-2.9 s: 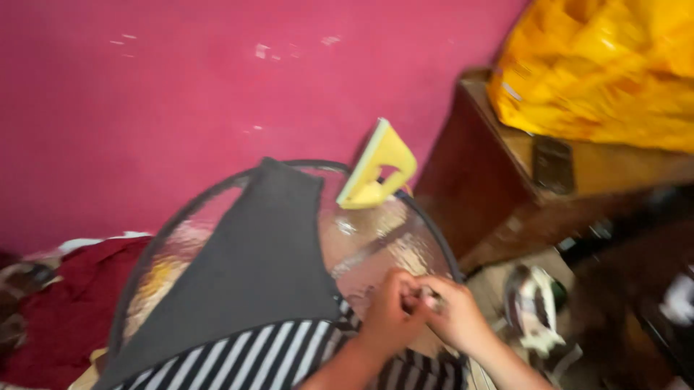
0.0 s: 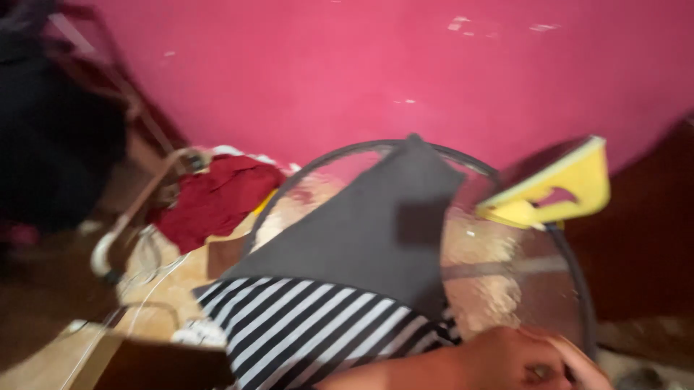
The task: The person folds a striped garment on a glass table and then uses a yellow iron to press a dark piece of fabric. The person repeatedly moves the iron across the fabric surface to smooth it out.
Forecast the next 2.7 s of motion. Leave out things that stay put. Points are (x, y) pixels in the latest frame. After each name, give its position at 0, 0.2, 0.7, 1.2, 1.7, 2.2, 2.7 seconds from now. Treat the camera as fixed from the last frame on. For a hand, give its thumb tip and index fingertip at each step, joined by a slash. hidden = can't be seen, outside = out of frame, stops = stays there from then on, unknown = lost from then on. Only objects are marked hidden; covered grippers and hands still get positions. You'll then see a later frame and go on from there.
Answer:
yellow iron: (553, 188) (553, 188) (553, 188) (554, 184) (442, 164) (422, 168) (446, 162)
left hand: (563, 384)/(551, 383) (568, 388)/(548, 384) (555, 364)/(529, 373) (530, 365)/(521, 367) (502, 330)/(502, 344) (491, 301)/(490, 320) (507, 309)/(504, 328)
right hand: (558, 369)/(539, 344) (534, 381)/(521, 343) (557, 377)/(530, 326) (544, 210)/(559, 202) (465, 161)/(490, 150) (449, 181)/(466, 157) (474, 177)/(493, 171)

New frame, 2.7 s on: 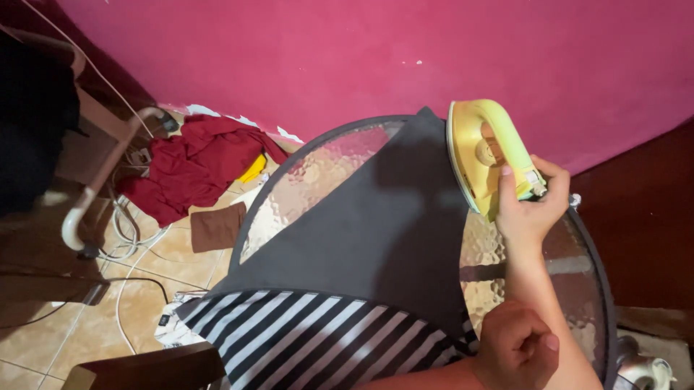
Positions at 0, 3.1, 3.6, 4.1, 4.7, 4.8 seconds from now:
yellow iron: (488, 157) (432, 181) stops
right hand: (510, 167)/(534, 161) (513, 181)/(495, 170) (479, 181)/(487, 173) (481, 182)/(484, 181) (480, 181)/(479, 178) (480, 181)/(479, 177)

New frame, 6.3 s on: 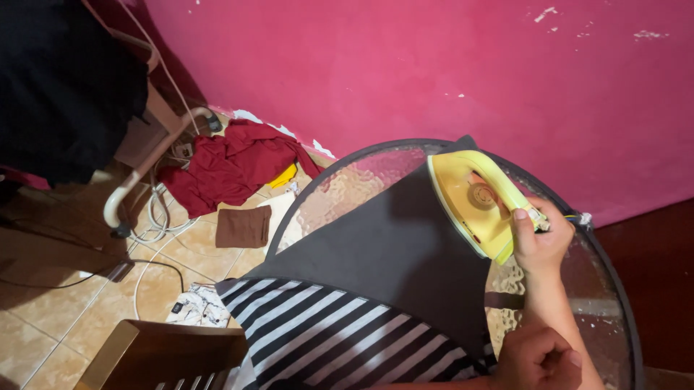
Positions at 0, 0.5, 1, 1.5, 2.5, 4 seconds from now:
left hand: (577, 354)/(562, 364) (577, 355)/(561, 363) (568, 359)/(566, 369) (578, 364)/(561, 377) (594, 373)/(569, 384) (604, 373)/(572, 381)
right hand: (521, 211)/(521, 203) (520, 209)/(520, 203) (517, 211)/(522, 206) (509, 206)/(518, 204) stops

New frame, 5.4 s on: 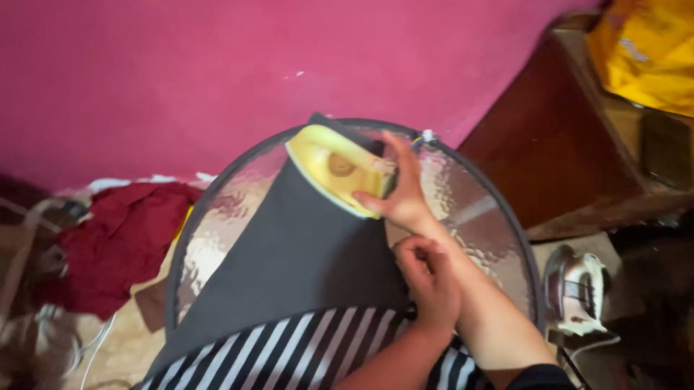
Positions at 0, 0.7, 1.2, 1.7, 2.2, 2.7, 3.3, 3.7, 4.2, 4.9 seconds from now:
yellow iron: (337, 169) (335, 178) (326, 197) (319, 211) (323, 199) stops
left hand: (433, 248)/(430, 247) (469, 287)/(471, 288) (464, 284)/(463, 281) (463, 282)/(462, 278) (462, 274)/(463, 282) (464, 274)/(461, 280) (476, 278)/(465, 281) (475, 275)/(460, 290) (480, 271)/(459, 293) (477, 266)/(461, 292)
right hand: (356, 191)/(385, 136) (371, 187)/(381, 166) (364, 198)/(367, 177) (354, 206)/(356, 186) (352, 202)/(358, 183) (351, 203)/(357, 183) stops

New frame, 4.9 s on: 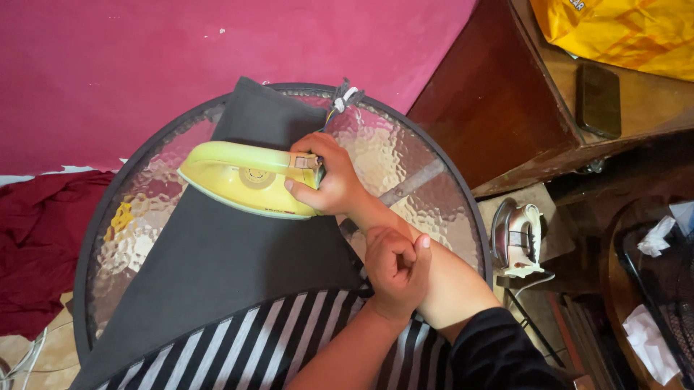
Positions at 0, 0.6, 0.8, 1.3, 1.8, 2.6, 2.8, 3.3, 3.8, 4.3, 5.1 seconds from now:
yellow iron: (253, 179) (254, 178) (252, 179) (253, 176) (259, 182) (267, 172) (266, 155) (276, 139) (270, 152) (282, 141) (278, 145)
left hand: (426, 234)/(412, 263) (414, 231)/(416, 253) (415, 233)/(421, 251) (407, 235)/(410, 254) (412, 235)/(409, 257) (412, 237)/(407, 256) (410, 237)/(405, 255) (404, 235)/(403, 250) (401, 231)/(398, 252) (403, 232)/(405, 242) (403, 230)/(405, 242)
right hand: (284, 182)/(291, 155) (286, 181)/(292, 154) (285, 182)/(291, 155) (289, 178)/(295, 151) (294, 175)/(300, 150) (304, 168)/(306, 149) (299, 158)/(305, 142) (312, 136)/(318, 132) (309, 148)/(313, 144) (324, 138)/(327, 135) (320, 135)/(321, 132)

